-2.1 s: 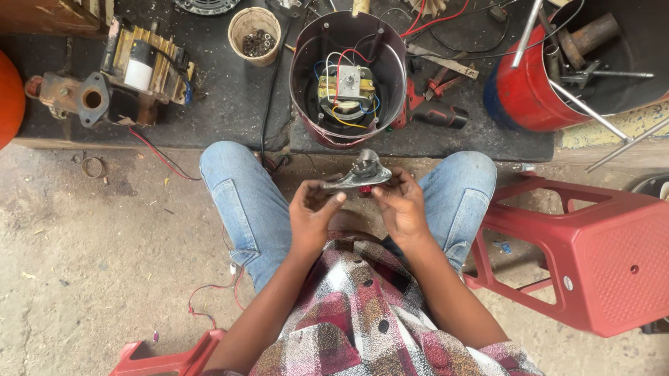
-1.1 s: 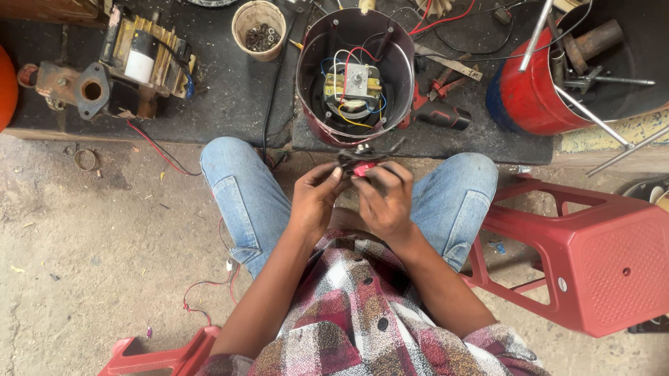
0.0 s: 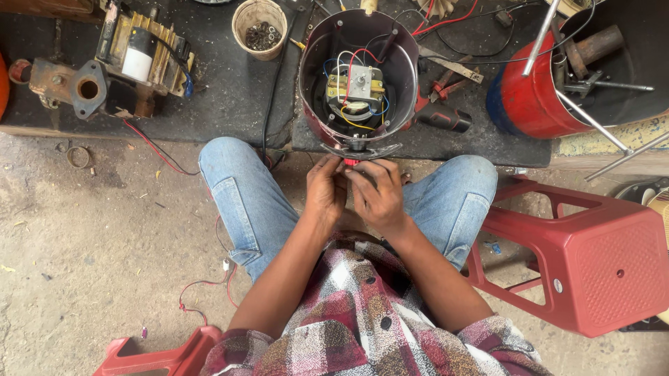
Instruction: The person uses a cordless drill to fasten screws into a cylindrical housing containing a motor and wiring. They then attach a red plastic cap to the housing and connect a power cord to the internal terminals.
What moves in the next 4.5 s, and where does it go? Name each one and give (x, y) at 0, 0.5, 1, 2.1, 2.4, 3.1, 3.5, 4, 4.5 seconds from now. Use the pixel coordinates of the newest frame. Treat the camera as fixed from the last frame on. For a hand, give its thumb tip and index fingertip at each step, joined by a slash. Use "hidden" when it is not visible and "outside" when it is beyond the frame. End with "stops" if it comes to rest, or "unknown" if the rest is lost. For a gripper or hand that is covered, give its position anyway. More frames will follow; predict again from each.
left hand: (336, 154)/(340, 152) (331, 151)/(339, 149) (338, 153)/(339, 148) (338, 171)/(320, 147) (330, 155)/(324, 141) (330, 152)/(318, 131) (354, 148)/(352, 136) (352, 145)/(356, 132) (356, 138)/(361, 135)
right hand: (354, 178)/(349, 169) (355, 173)/(353, 162) (363, 167)/(365, 156) (360, 167)/(358, 157) (362, 161)/(355, 145) (363, 162)/(355, 145) (376, 164)/(368, 144) (379, 164)/(372, 148) (382, 164)/(370, 149)

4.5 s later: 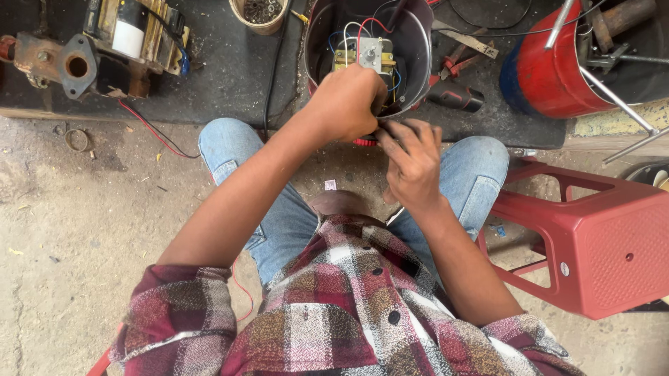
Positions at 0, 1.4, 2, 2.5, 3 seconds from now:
grey switch plate with red knob: (367, 138) (368, 128) (367, 129) (365, 125) (361, 125)
left hand: (363, 119)/(368, 115) (359, 95)/(352, 89) (359, 115)/(356, 98) (332, 129)/(320, 113) (350, 114)/(327, 113)
right hand: (391, 146)/(379, 130) (366, 135)/(380, 133) (363, 133)/(378, 131) (367, 133)/(378, 134) (355, 136)/(369, 138)

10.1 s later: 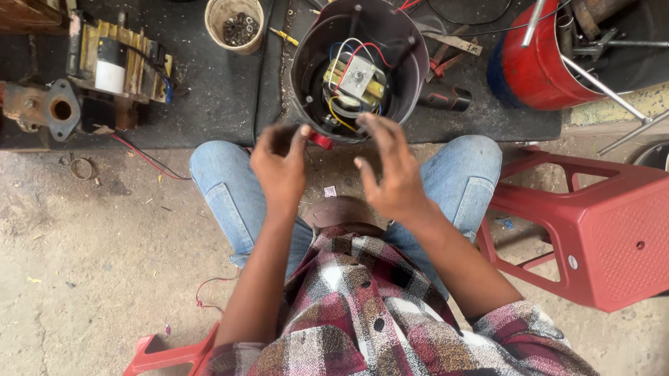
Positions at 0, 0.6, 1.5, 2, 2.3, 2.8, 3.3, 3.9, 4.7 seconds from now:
grey switch plate with red knob: (320, 137) (313, 117) (311, 111) (308, 111) (310, 113) (309, 113) (310, 114) (309, 114) (305, 109)
round maroon mixer housing with motor: (359, 71) (374, 78) (372, 79) stops
red motor wire: (363, 46) (363, 46) (363, 46) (369, 78) hidden hidden hidden hidden (375, 80)
left hand: (311, 128)/(293, 118) (328, 117)/(305, 101) (329, 119)/(296, 96) (316, 120)/(294, 99) (323, 122)/(300, 99) (324, 121)/(302, 99) (324, 124)/(300, 100) (326, 126)/(302, 102) (311, 125)/(288, 102)
right hand: (356, 158)/(368, 113) (415, 118)/(432, 79) (447, 69)/(447, 57) (383, 73)/(386, 53) (349, 105)/(340, 99) (346, 109)/(342, 103) (347, 110)/(342, 106) (350, 107)/(344, 105) (411, 64)/(409, 52)

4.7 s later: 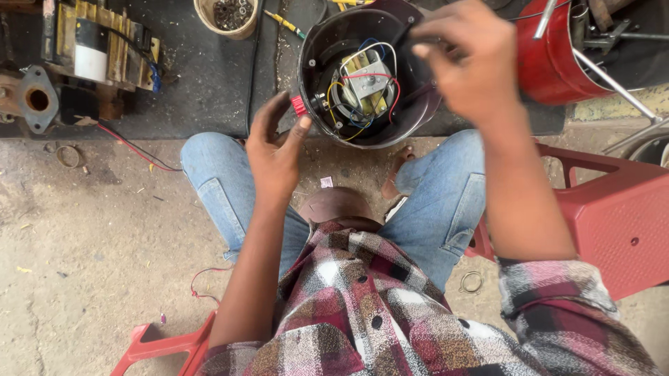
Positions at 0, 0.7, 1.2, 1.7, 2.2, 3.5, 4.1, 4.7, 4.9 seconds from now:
left hand: (309, 122)/(284, 96) (292, 123)/(271, 104) (315, 125)/(298, 106) (362, 115)/(369, 70) (354, 102)/(363, 87) (316, 101)/(292, 80) (314, 106)/(295, 92) stops
right hand: (418, 58)/(416, 45) (404, 91)/(403, 62) (408, 111)/(396, 97) (409, 89)/(403, 79) (387, 106)/(385, 95) (351, 98)/(348, 93) (344, 102)/(339, 97) (343, 103)/(337, 98) (339, 105)/(335, 101)

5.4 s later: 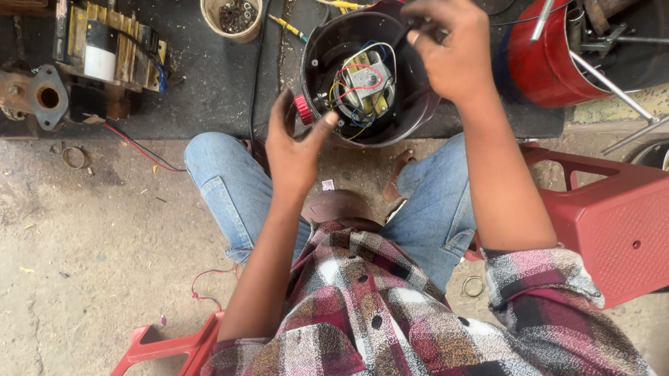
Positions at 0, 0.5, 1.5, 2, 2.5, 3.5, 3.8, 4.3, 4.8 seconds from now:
white motor wire: (387, 45) (385, 43) (387, 44) (386, 34) (346, 71) (342, 61) stops
left hand: (332, 117)/(286, 91) (343, 127)/(298, 103) (317, 127)/(288, 107) (312, 130)/(290, 114) (331, 130)/(293, 105) stops
right hand: (413, 39)/(405, 13) (393, 45)/(392, 30) (421, 63)/(414, 34) (390, 44)/(392, 20) (361, 68)/(353, 52) (340, 97)/(339, 87) stops

